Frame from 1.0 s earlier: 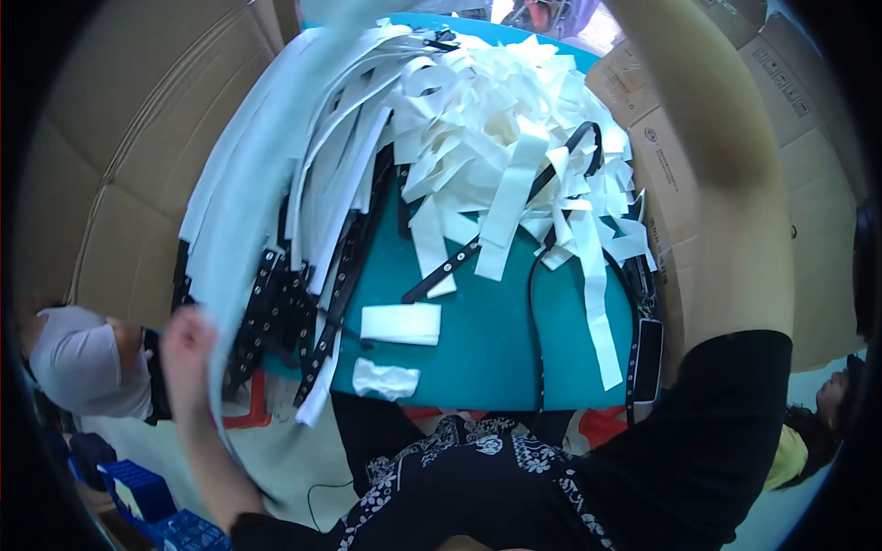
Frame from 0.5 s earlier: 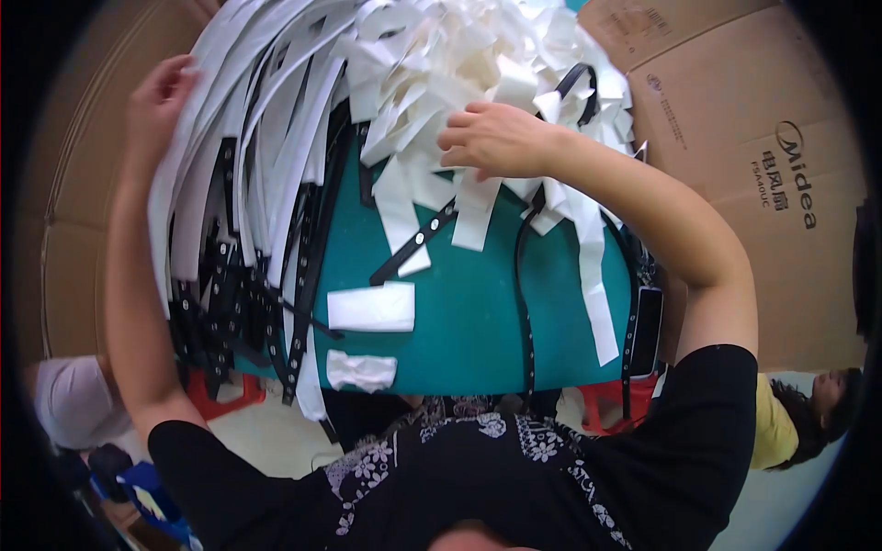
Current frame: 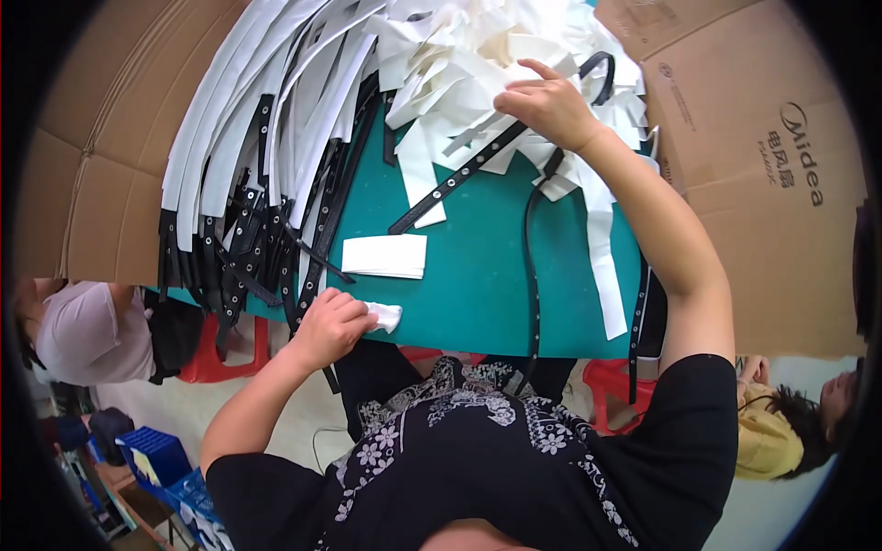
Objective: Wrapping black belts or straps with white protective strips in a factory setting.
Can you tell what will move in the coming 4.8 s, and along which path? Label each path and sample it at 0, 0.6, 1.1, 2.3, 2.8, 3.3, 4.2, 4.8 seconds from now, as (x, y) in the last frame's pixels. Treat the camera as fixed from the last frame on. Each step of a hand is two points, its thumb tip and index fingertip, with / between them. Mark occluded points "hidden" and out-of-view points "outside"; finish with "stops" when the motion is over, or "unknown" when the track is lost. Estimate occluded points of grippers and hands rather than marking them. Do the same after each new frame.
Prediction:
black belt with eyelets: (572, 79) (572, 79) (572, 79) (572, 79) (582, 59) (590, 58) (567, 75) (579, 65)
white protective sleeve strip: (485, 127) (508, 140) (501, 42) (518, 295) (505, 261) (524, 280) (540, 298) (550, 327)
left hand: (372, 328)/(370, 321) (391, 241)/(385, 224) (395, 187)/(391, 182) (465, 172)/(458, 163) (413, 168)/(410, 175) (422, 190)/(419, 196) (456, 218)/(460, 206) (464, 188)/(472, 184)
right hand: (510, 109)/(507, 106) (542, 115)/(535, 107) (728, 293)/(719, 275) (490, 176)/(477, 177) (491, 178)/(496, 165) (553, 107)/(546, 110) (472, 194)/(462, 187) (495, 139)/(457, 153)

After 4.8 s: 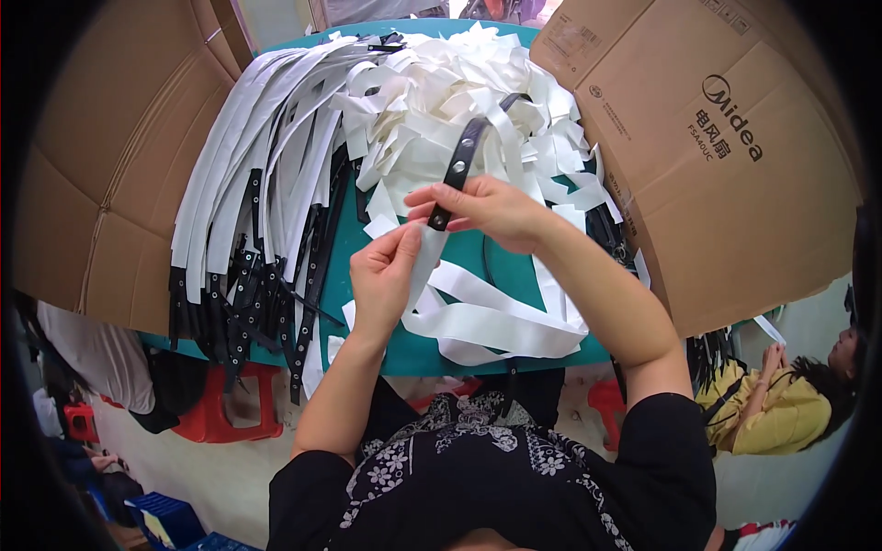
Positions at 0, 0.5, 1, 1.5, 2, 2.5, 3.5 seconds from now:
black belt with eyelets: (499, 110) (530, 58) (575, 35) (476, 162) (463, 164) (433, 146) (384, 219)
white protective sleeve strip: (496, 324) (435, 182) (371, 239) (359, 397) (363, 370) (356, 354) (339, 370)
left hand: (418, 230)/(426, 226) (436, 250)/(441, 238) (268, 486)/(261, 477) (384, 331)/(382, 317) (381, 299)/(392, 310) (360, 317)/(372, 326) (328, 355)/(342, 358)
right hand: (432, 185)/(409, 203) outside (534, 39)/(523, 50) (387, 298)/(381, 293) (391, 276)/(382, 289) (385, 250)/(369, 264) (352, 246)/(321, 271)

